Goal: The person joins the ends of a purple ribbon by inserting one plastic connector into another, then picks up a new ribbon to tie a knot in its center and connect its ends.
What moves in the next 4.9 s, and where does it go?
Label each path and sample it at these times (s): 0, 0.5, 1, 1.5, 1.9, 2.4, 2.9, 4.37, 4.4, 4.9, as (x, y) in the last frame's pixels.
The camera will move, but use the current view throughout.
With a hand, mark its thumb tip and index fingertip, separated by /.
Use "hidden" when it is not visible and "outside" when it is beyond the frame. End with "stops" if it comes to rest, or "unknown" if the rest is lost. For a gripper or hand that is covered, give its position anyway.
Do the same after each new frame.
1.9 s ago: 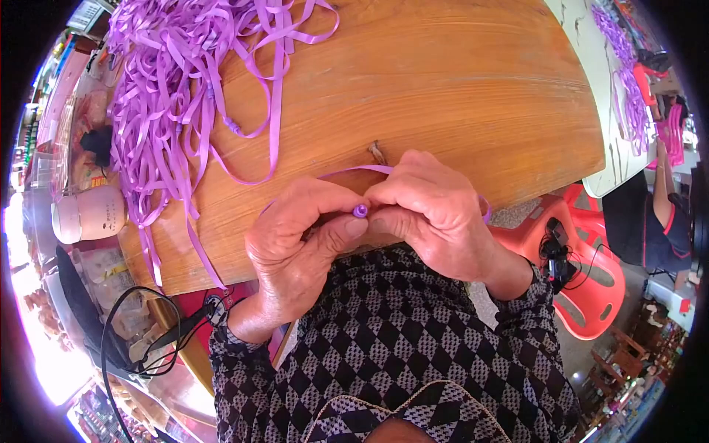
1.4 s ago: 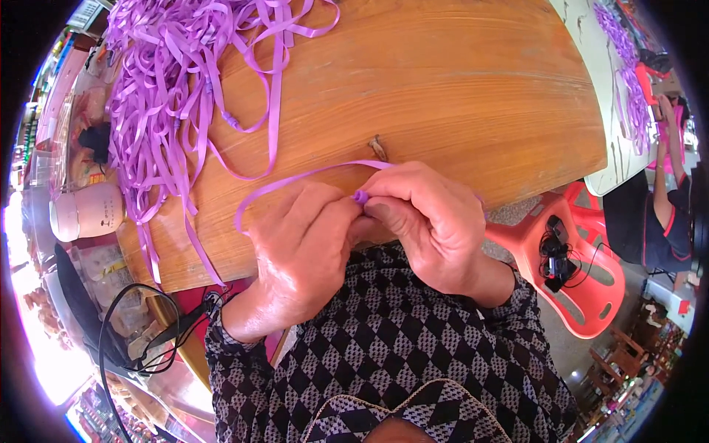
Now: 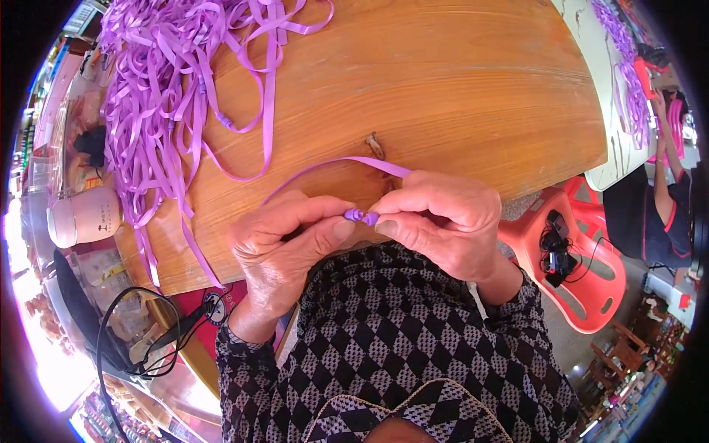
purple ribbon with plastic connectors: (349, 158) (345, 160) (341, 160) (337, 161) (334, 160) (334, 158) (335, 159) (370, 162) (376, 164) (531, 50)
left hand: (347, 221)/(341, 203) (355, 227)/(347, 205) (343, 222)/(339, 205) (352, 223)/(348, 206) (352, 223)/(347, 207) (349, 224)/(343, 204) (353, 225)/(345, 206) (340, 209)/(331, 166) (337, 209)/(322, 162) (244, 188)/(233, 171)
right hand: (379, 223)/(381, 208) (377, 219)/(376, 204) (377, 221)/(372, 203) (377, 218)/(375, 202) (373, 219)/(369, 203) (370, 219)/(368, 203) (363, 219)/(371, 204) (385, 177)/(385, 178) (396, 166)/(393, 170) outside

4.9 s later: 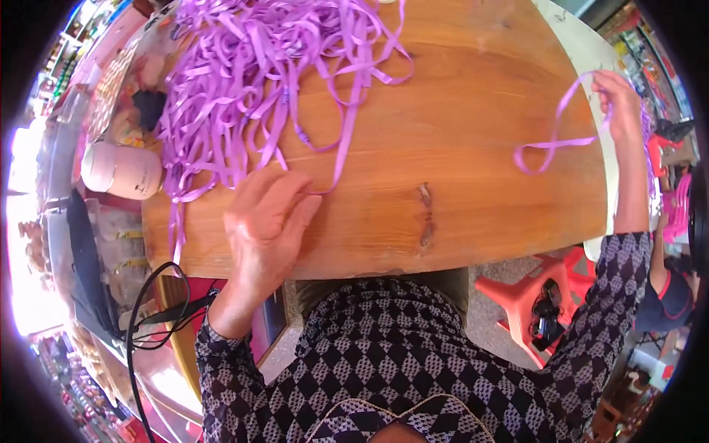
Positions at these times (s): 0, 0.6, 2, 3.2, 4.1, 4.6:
purple ribbon with plastic connectors: (555, 131) (526, 115) stops
purple ribbon with plastic connectors: (302, 136) (323, 128) (326, 189) (384, 247) (381, 241) (389, 235)
left hand: (306, 198)/(301, 181) (313, 134)/(318, 119) (420, 244)/(423, 212) (394, 263)/(395, 236) (376, 240)/(374, 228) (385, 237)/(391, 238)
right hand: (591, 73)/(588, 71) (523, 50)/(519, 23) (410, 248)/(410, 235) (419, 262)/(411, 233) (390, 250)/(395, 217) (406, 239)/(409, 226)

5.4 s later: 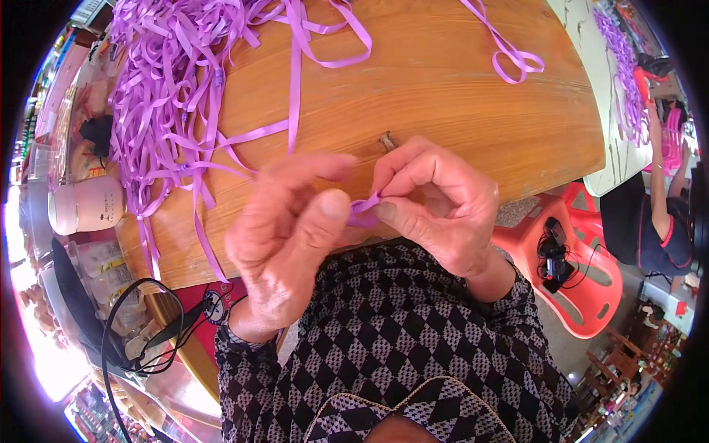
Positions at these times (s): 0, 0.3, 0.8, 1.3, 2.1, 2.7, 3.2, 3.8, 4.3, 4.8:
purple ribbon with plastic connectors: (363, 208) (331, 221) (344, 208) (366, 198) (379, 203) (381, 198) (378, 204) (376, 198) (378, 200) (238, 223)
left hand: (341, 194)/(345, 169) (252, 179)/(253, 144) (347, 206)/(341, 155) (360, 206)/(359, 199) (369, 204)/(366, 201) (364, 198)/(366, 192) (368, 206)/(369, 198) (368, 204)/(367, 196) (368, 209)/(369, 200) (375, 213)/(375, 211)
right hand: (381, 212)/(391, 197) (378, 226)/(384, 221) (385, 206)/(388, 205) (382, 197)/(391, 193) (386, 205)/(399, 191) (378, 215)/(380, 175) (385, 206)/(393, 190) (387, 199)/(396, 183) (386, 203)/(392, 186) (380, 219)/(383, 191)

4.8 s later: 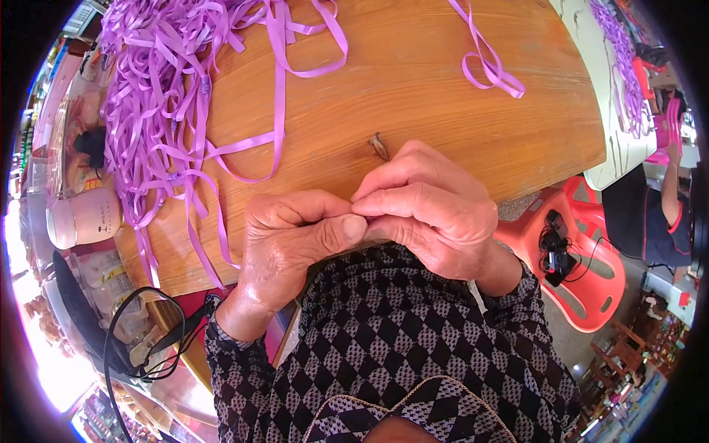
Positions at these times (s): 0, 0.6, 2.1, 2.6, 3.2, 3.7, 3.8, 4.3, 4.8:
purple ribbon with plastic connectors: (225, 238) (367, 220) (372, 272) (201, 203) (285, 131) (368, 166) (366, 161) (326, 137) (345, 204)
tangled purple ribbon: hidden hidden hidden (242, 158) (354, 148) (356, 138) stops
left hand: (362, 221)/(363, 218) (352, 223)/(353, 209) (358, 289)/(351, 281) (62, 229)/(70, 235) (123, 135)/(97, 124) (348, 177)/(348, 168) (330, 177)/(334, 177) (274, 149)/(307, 121) (366, 226)/(359, 206)
right hand: (368, 226)/(369, 199) (370, 232)/(374, 204) (396, 225)/(380, 225) (346, 190)/(325, 159) (441, 106)/(439, 96) (392, 161)/(391, 151) (413, 161)/(414, 148) (396, 193)/(388, 176) (370, 192)/(365, 172)

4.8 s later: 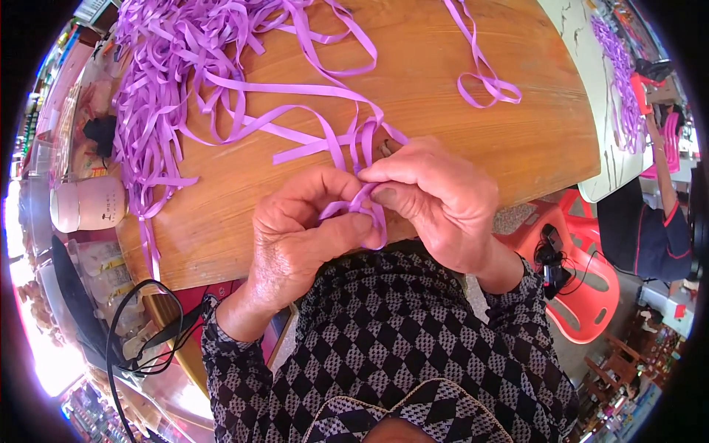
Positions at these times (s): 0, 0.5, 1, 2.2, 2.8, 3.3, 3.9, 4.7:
purple ribbon with plastic connectors: (354, 204) (353, 203) (347, 208) (332, 187) (335, 175) (337, 181) (362, 210) (354, 204)
left hand: (373, 225)/(367, 206) (355, 214)/(352, 195) (343, 203)/(325, 177) (323, 186)/(329, 185) (323, 185)/(339, 177) (320, 183)/(334, 161) (352, 218)/(345, 200) (319, 224)/(314, 211)
right hand: (377, 194)/(374, 175) (375, 195)/(367, 181) (367, 199)/(363, 181) (367, 191)/(364, 188) (363, 196)/(369, 171) (375, 201)/(380, 187) (379, 224)/(367, 204) (399, 192)/(388, 185)

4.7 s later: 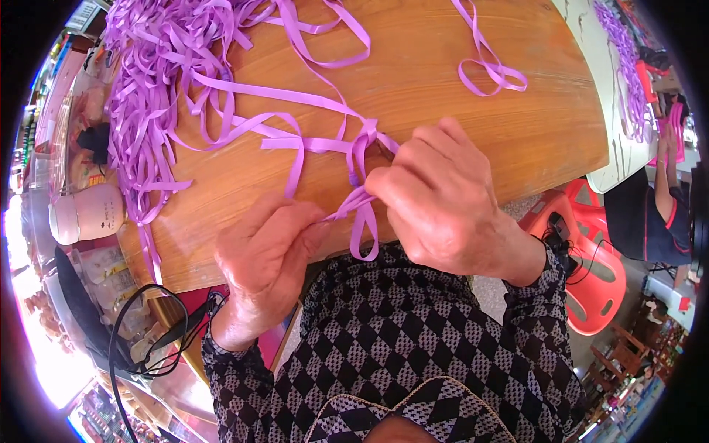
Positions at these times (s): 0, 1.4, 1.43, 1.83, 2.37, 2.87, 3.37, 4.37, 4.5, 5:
purple ribbon with plastic connectors: (352, 203) (352, 186) (352, 186) (359, 196) (354, 211) (342, 205) (348, 203) (332, 221) (334, 222) (331, 229)
left hand: (317, 224)/(310, 211) (346, 200)/(338, 188) (346, 202)/(336, 188) (343, 214)/(342, 195) (332, 219)/(335, 204) (329, 220)/(326, 204) (347, 223)/(334, 208) (327, 233)/(313, 211) (330, 238)/(318, 216) (326, 248)/(322, 226)
right hand: (400, 188)/(388, 183) (374, 187)/(375, 174) (372, 189)/(372, 176) (384, 188)/(382, 184) (369, 208)/(366, 208) (362, 200)/(359, 201) (366, 199)/(368, 198) (343, 239)/(333, 197) (346, 230)/(344, 200) (348, 230)/(354, 208)

